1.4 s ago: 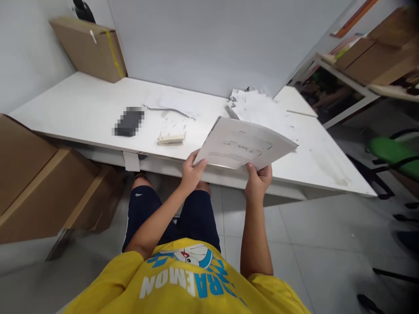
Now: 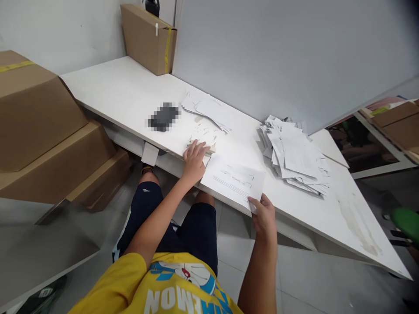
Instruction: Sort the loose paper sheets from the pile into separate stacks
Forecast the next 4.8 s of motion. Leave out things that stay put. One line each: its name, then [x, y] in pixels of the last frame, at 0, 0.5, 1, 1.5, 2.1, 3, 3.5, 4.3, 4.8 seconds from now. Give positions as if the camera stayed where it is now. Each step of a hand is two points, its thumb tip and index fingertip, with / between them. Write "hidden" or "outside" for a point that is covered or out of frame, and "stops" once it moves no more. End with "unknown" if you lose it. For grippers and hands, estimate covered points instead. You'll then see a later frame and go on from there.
white sheets with printed paragraph: [234, 181] [239, 185] [231, 181] [232, 180] [242, 176] [304, 147] stops
blank white sheets: hidden hidden hidden hidden hidden hidden [213, 107] [232, 138] [221, 188]
left hand: [198, 160]/[212, 149] [197, 161]/[212, 151] [198, 160]/[212, 150] [202, 154]/[211, 151] [200, 152]/[208, 146] [201, 154]/[207, 149] [202, 154]/[207, 149] [210, 174]/[218, 167] [223, 209]/[225, 207]
right hand: [249, 196]/[251, 190] [254, 202]/[255, 195] [248, 195]/[249, 187] [249, 195]/[250, 187] [253, 194]/[256, 190] [278, 143]/[290, 135] [218, 124]/[220, 121] [238, 151]/[233, 149] [246, 219]/[254, 207]

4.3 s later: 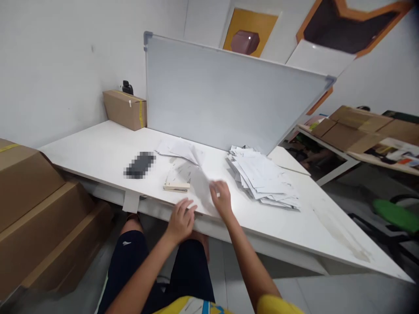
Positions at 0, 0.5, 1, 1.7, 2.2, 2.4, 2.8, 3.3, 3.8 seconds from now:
blank white sheets: [203, 177] [205, 229] [255, 223] [244, 197] [224, 212] [217, 212] [221, 207] [215, 202] [215, 204]
left hand: [193, 215]/[198, 207] [212, 253]/[217, 250] [202, 252]/[205, 242] [196, 246]/[200, 245] [193, 244]/[196, 245] [194, 246]/[197, 247] [191, 246]/[195, 247] [190, 248]/[195, 248] [187, 216]/[193, 207]
right hand: [211, 187]/[208, 186] [236, 261]/[242, 244] [267, 219]/[266, 214] [259, 209]/[263, 210] [243, 216]/[244, 205] [238, 212]/[246, 199] [243, 212]/[247, 199] [235, 208]/[238, 196] [234, 210]/[235, 199]

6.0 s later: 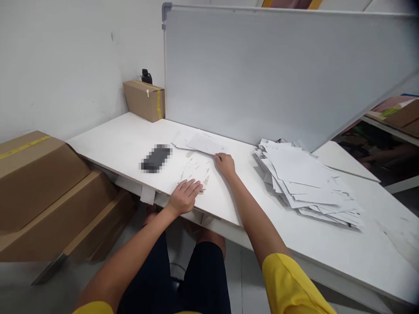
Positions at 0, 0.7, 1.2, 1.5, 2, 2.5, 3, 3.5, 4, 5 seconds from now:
white sheets with printed table: [206, 145] [212, 146] [213, 145] [214, 142] [248, 178] [226, 243] [223, 249] [225, 255] [221, 256] [237, 223]
left hand: [193, 196]/[204, 186] [193, 196]/[203, 185] [194, 196]/[203, 185] [194, 196]/[203, 185] [199, 232]/[194, 214] [195, 238]/[193, 221] [192, 253]/[194, 227] [199, 248]/[197, 230] [193, 245]/[194, 233] [209, 214]/[212, 204]
right hand: [216, 157]/[214, 156] [216, 158]/[217, 156] [220, 154]/[218, 157] [226, 153]/[222, 156] [261, 206]/[253, 205] [241, 270]/[233, 253] [254, 267]/[252, 253] [265, 266]/[253, 260] [269, 267]/[254, 268] [266, 237]/[268, 224]

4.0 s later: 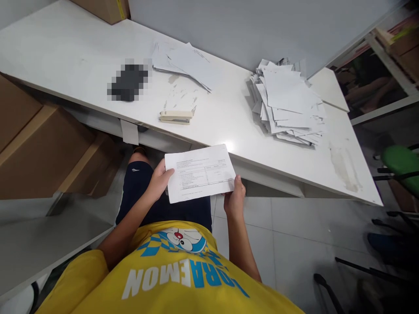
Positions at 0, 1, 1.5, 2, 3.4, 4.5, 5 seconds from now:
white sheets with printed table: [200, 173] [216, 147] [216, 144] [213, 142] [293, 87] stops
white sheets with handwriting: hidden hidden hidden hidden hidden [205, 58] [199, 72]
left hand: [175, 169]/[176, 161] [189, 141]/[193, 133] [187, 139]/[189, 130] [184, 125]/[192, 115] [178, 121]/[186, 108] [177, 120]/[184, 112] [177, 120]/[183, 112]
right hand: [237, 175]/[225, 179] [239, 155]/[242, 147] [239, 154]/[241, 147] [237, 149]/[237, 141] [296, 101]/[316, 94] [215, 74]/[209, 80] [217, 69]/[212, 73]

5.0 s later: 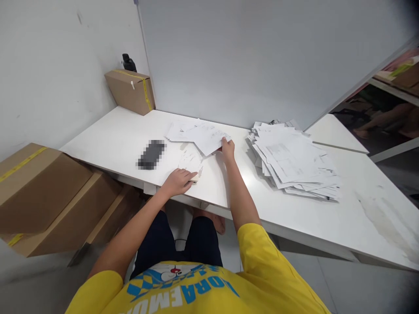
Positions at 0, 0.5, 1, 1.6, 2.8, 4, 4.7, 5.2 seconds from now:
white sheets with handwriting: [208, 139] [195, 136] [200, 141] [202, 153] [203, 159] [216, 197] [228, 211] [214, 208]
left hand: [192, 181]/[197, 174] [192, 181]/[197, 174] [191, 181]/[196, 173] [190, 177]/[194, 173] [182, 174]/[187, 173] [216, 210]/[214, 204] [210, 210]/[210, 203] [207, 209]/[205, 202]
right hand: [223, 136]/[219, 138] [204, 150]/[205, 149] [218, 156]/[213, 155] [218, 174]/[211, 167] [224, 182]/[218, 172] [237, 219]/[239, 211] [264, 225]/[257, 207] [266, 215]/[260, 210]

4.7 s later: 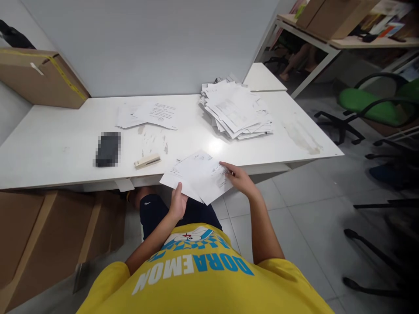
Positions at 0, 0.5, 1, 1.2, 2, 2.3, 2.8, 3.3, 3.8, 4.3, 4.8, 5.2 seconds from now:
white sheets with handwriting: [198, 175] [187, 179] [191, 177] [194, 177] [186, 167] [186, 169] [189, 169] [189, 169] [190, 163] [232, 110] [226, 110] [226, 110]
left hand: [182, 181]/[183, 176] [181, 182]/[178, 177] [183, 181]/[181, 177] [177, 180]/[177, 177] [163, 183]/[159, 176] [163, 187]/[160, 181] [156, 173]/[158, 162] [154, 168]/[162, 161] [156, 166]/[159, 160] [159, 167]/[159, 161] [159, 170]/[159, 163] [157, 172]/[159, 164]
right hand: [227, 173]/[219, 163] [226, 165]/[222, 164] [213, 178]/[208, 175] [214, 177]/[211, 171] [203, 160]/[200, 146] [201, 159]/[199, 147] [203, 159]/[198, 148] [204, 159]/[199, 149] [210, 155]/[208, 145] [241, 120]/[257, 116] [172, 134]/[175, 120] [164, 129]/[166, 133]

